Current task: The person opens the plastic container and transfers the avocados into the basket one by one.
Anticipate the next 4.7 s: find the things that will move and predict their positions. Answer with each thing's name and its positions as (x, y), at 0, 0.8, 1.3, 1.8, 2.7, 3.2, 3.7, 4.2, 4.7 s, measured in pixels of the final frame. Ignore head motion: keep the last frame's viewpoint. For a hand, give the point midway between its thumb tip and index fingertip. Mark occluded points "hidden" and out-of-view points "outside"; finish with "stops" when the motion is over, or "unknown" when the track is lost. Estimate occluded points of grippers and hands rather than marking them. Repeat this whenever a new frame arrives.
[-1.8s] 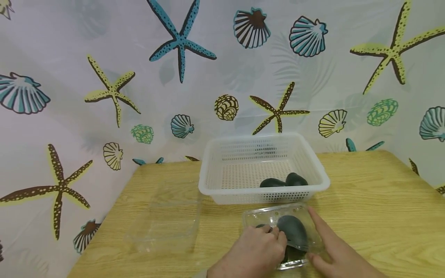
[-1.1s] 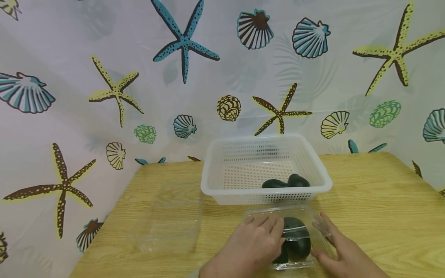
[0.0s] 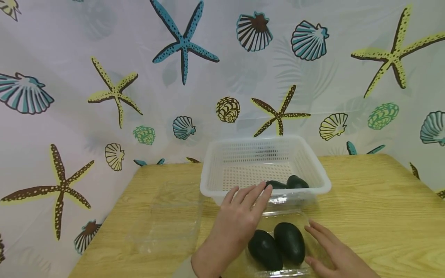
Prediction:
clear plastic clamshell container: (280, 233) (276, 231) (274, 231) stops
dark green avocado: (290, 242) (290, 242) (290, 242) (290, 242) (279, 247) (278, 250) (277, 249) (280, 249) (288, 244)
left hand: (264, 193) (259, 214) (262, 240) (256, 241) (254, 242) stops
right hand: (301, 235) (299, 239) (294, 243) (288, 235) (269, 243) (270, 249) (268, 246) (270, 246) (278, 238)

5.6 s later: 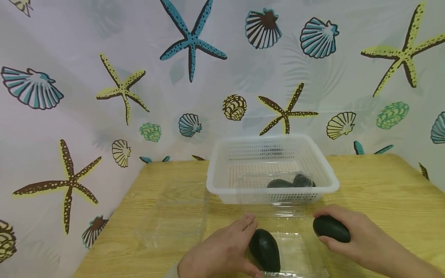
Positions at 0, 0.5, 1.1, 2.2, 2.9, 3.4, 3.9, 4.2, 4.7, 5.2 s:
dark green avocado: (332, 229) (340, 218) (339, 200) (324, 173) (313, 170) (304, 172) (300, 175) (297, 175) (293, 168) (296, 166)
right hand: (311, 221) (319, 210) (319, 195) (308, 171) (299, 167) (291, 169) (288, 172) (288, 172) (291, 173) (297, 170)

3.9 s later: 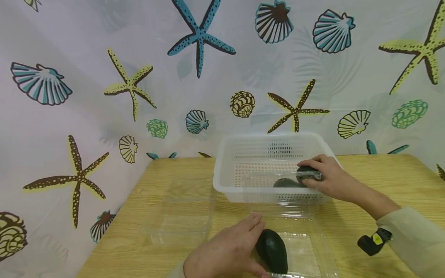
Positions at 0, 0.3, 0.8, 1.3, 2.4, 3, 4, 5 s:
dark green avocado: (310, 175) (308, 175) (303, 168) (307, 166) stops
right hand: (297, 172) (297, 171) (300, 173) (307, 170) (323, 177) (328, 189) (314, 214) (280, 239)

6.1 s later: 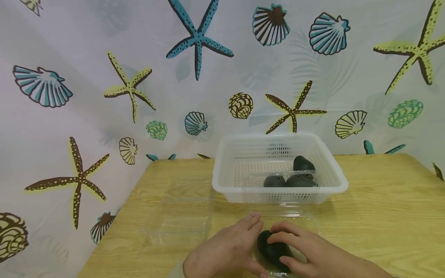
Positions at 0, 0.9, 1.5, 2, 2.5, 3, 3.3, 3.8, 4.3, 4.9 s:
dark green avocado: (275, 250) (281, 253) (278, 252) (278, 251) (282, 246) (286, 244) (293, 241) (303, 234) (318, 231) (333, 225)
right hand: (272, 246) (267, 244) (261, 245) (261, 245) (266, 241) (270, 239) (276, 236) (286, 229) (298, 224) (312, 217)

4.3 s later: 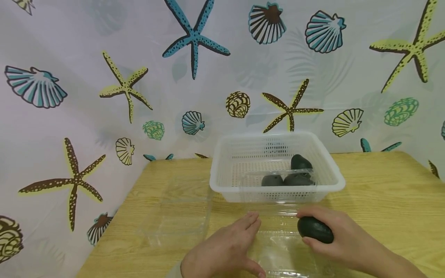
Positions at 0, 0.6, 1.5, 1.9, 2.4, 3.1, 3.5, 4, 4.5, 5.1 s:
dark green avocado: (315, 229) (330, 223) (339, 199) (341, 192) (337, 182) (329, 170) (323, 168) (315, 171) (313, 174) (301, 181)
right hand: (295, 223) (309, 215) (319, 193) (321, 186) (319, 175) (313, 165) (310, 164) (302, 169) stops

